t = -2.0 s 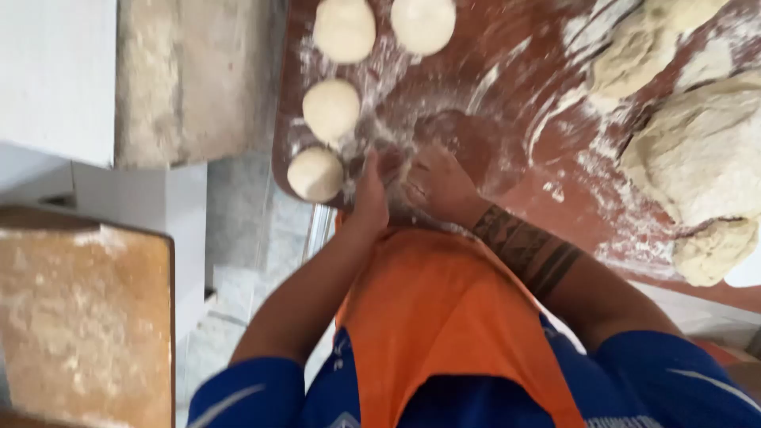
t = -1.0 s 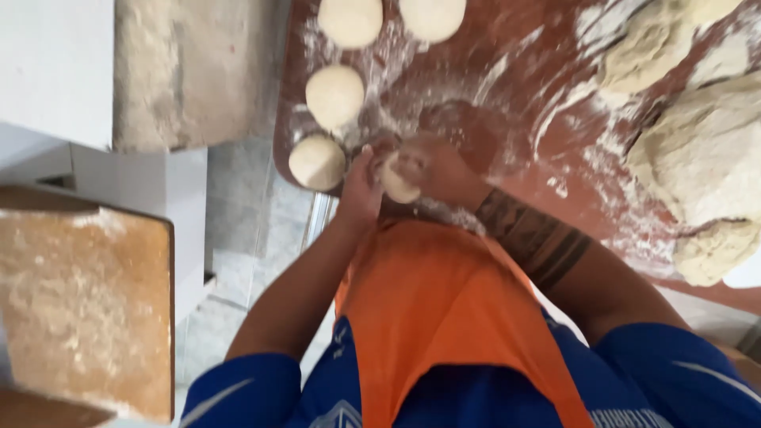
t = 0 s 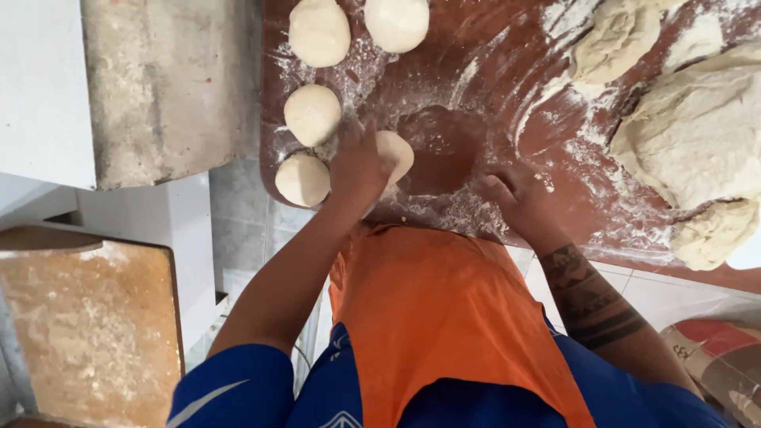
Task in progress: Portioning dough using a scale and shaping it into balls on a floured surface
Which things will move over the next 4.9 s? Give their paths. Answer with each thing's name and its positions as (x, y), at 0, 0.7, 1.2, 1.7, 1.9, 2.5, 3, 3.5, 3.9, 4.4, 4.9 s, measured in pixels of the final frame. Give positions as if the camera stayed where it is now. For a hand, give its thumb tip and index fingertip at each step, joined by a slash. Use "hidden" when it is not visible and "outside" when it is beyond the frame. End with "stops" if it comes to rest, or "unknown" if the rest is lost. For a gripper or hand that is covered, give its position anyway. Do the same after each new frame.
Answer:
smooth dough ball: (390, 156) (387, 101) stops
small dough portion: (612, 44) (612, 44) (612, 44) (612, 44) (612, 44) (559, 143) (555, 151) (541, 148) (584, 137) (559, 151) (541, 137)
left hand: (396, 162)/(372, 119) (390, 114)/(354, 81) (381, 168)/(374, 128) (357, 222)/(344, 198) (386, 216)/(370, 196) (448, 244)/(439, 227) (437, 197)/(434, 177) (534, 116)/(525, 117) (584, 102)/(556, 97) (610, 116)/(581, 139) (565, 103)/(541, 91)
right hand: (482, 177)/(481, 170) (531, 225)/(534, 223) (510, 294)/(514, 287) (556, 240)/(576, 214) (581, 162)/(613, 126) (553, 152)/(557, 147) (524, 171)/(544, 157) (580, 150)/(574, 134) (690, 101)/(609, 108) (627, 122)/(589, 115) (547, 105)/(534, 114)

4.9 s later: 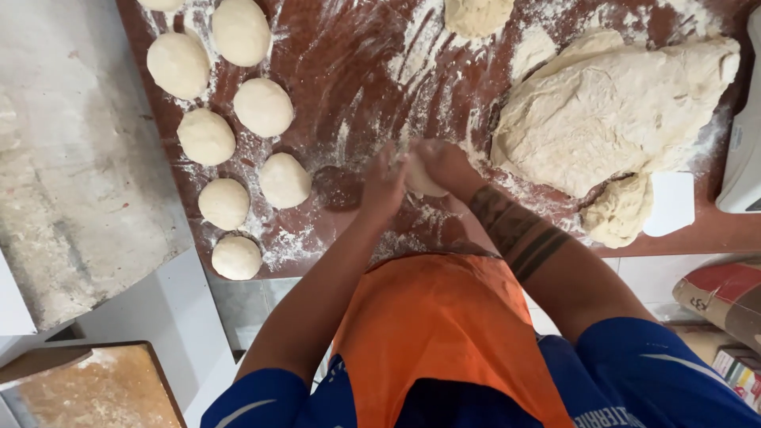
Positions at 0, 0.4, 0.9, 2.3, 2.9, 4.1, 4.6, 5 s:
small dough portion: (422, 172) (415, 167) (396, 171) (356, 176) (348, 177) (396, 163) (391, 176) (397, 195)
left hand: (408, 153)/(396, 142) (411, 137)/(412, 142) (385, 144)/(381, 149) (322, 161)/(345, 155) (308, 157)/(339, 164) (368, 125)/(366, 136) (369, 148)/(386, 151) (352, 176)/(368, 164)
right hand: (410, 149)/(411, 153) (428, 145)/(410, 149) (382, 131)/(380, 154) (348, 155)/(344, 146) (349, 164)/(347, 140) (393, 153)/(400, 155) (385, 175)/(400, 174) (382, 182)/(394, 185)

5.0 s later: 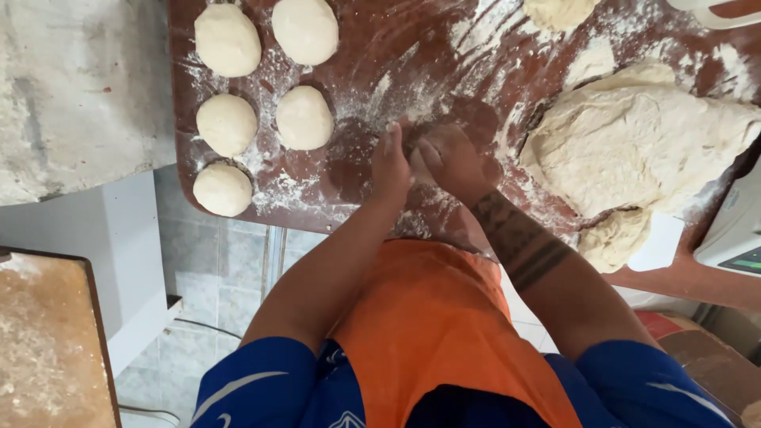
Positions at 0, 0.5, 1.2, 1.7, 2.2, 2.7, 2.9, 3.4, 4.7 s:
small dough portion: (423, 160) (409, 171) (419, 183) (385, 169) (397, 167) (338, 192) (295, 181) stops
small dough portion: (559, 12) (559, 12) (559, 12) (559, 12) (559, 12) (559, 12) (559, 12) (559, 12) (414, 109)
left hand: (391, 124)/(404, 119) (395, 139)/(401, 150) (388, 148)/(397, 148) (383, 147)/(370, 137) (403, 170)/(401, 138) (348, 179)/(326, 166) (302, 177)/(266, 167) (304, 192)/(263, 166) (365, 195)/(350, 173)
right hand: (413, 142)/(422, 150) (400, 159)/(408, 158) (415, 171)/(428, 179) (455, 173)/(450, 159) (463, 215)/(461, 204) (453, 223)/(453, 216) (450, 220)/(451, 214) (489, 92)/(511, 85) (407, 136)/(406, 119)

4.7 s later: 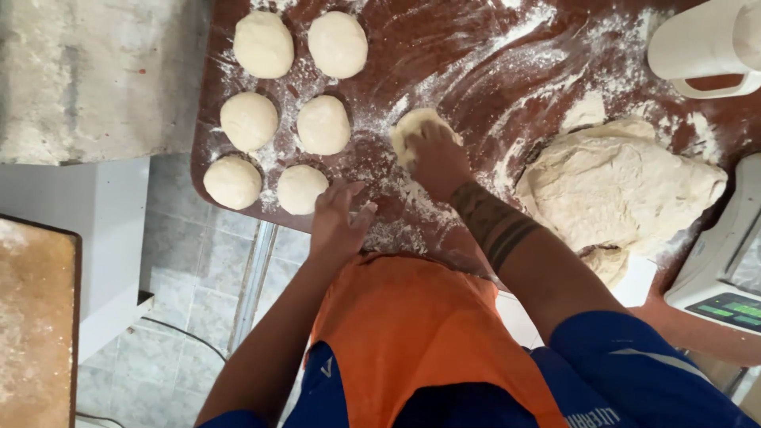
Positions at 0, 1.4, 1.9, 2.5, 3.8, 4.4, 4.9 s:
small dough portion: (422, 137) (458, 205) (463, 203) (472, 204) (454, 199) (420, 194) (403, 189)
left hand: (372, 208)/(360, 186) (447, 182)/(430, 165) (448, 166)/(438, 175) (454, 171)/(436, 174) (440, 184)/(426, 168) (403, 175)/(400, 160) (374, 147)/(357, 149)
right hand: (412, 161)/(412, 145) (465, 179)/(472, 172) (445, 192)/(447, 186) (475, 179)/(464, 182) (454, 158)/(424, 181) (421, 163)/(406, 186) (387, 189)/(401, 186)

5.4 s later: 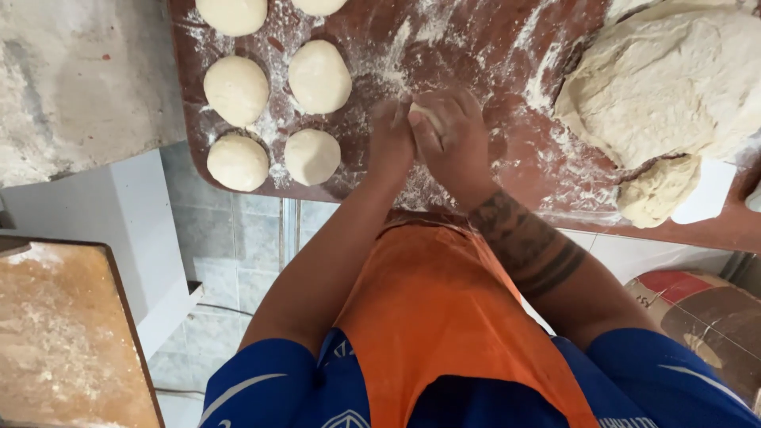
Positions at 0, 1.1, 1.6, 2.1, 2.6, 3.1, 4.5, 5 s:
small dough portion: (424, 125) (402, 139) (420, 134) (413, 145) (412, 141) (416, 153) outside outside
left hand: (406, 90)/(420, 125) (368, 106)/(401, 104) (397, 112)/(415, 104) (383, 111)/(400, 111) (369, 121)/(390, 110) (369, 125)/(379, 116) (366, 110)/(359, 93) (358, 170)/(346, 154)
right hand: (415, 111)/(419, 103) (382, 154)/(390, 104) (402, 131)/(421, 117) (402, 125)/(422, 123) (409, 144)/(426, 140) (400, 137)/(411, 140) outside outside

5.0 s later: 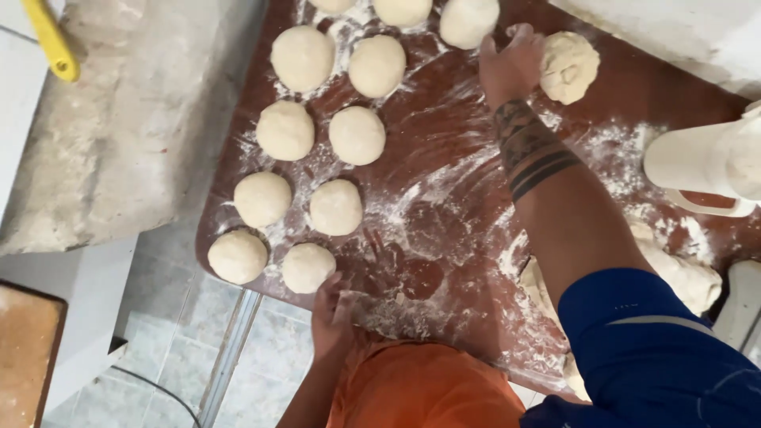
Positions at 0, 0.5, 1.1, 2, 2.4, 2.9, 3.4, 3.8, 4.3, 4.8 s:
small dough portion: (567, 67) (492, 162) (419, 229) (460, 302) (447, 312) (464, 280) (469, 281) (453, 297) (424, 282) (424, 268)
left hand: (346, 294)/(339, 274) (350, 297)/(353, 285) (362, 309)/(359, 298) (452, 274)/(436, 252) (430, 267)/(433, 270) (439, 270)/(429, 252) (459, 261)/(450, 269) (446, 254)/(441, 260) (410, 254)/(408, 237) (408, 248)/(404, 244)
right hand: (491, 35)/(509, 33) (460, 178)/(466, 170) (397, 240)/(401, 229) (483, 276)/(463, 273) (465, 287)/(456, 272) (448, 257)/(452, 271) (471, 267)/(468, 257) (478, 255)/(436, 247) (421, 269)/(427, 269) (409, 260)/(417, 251)

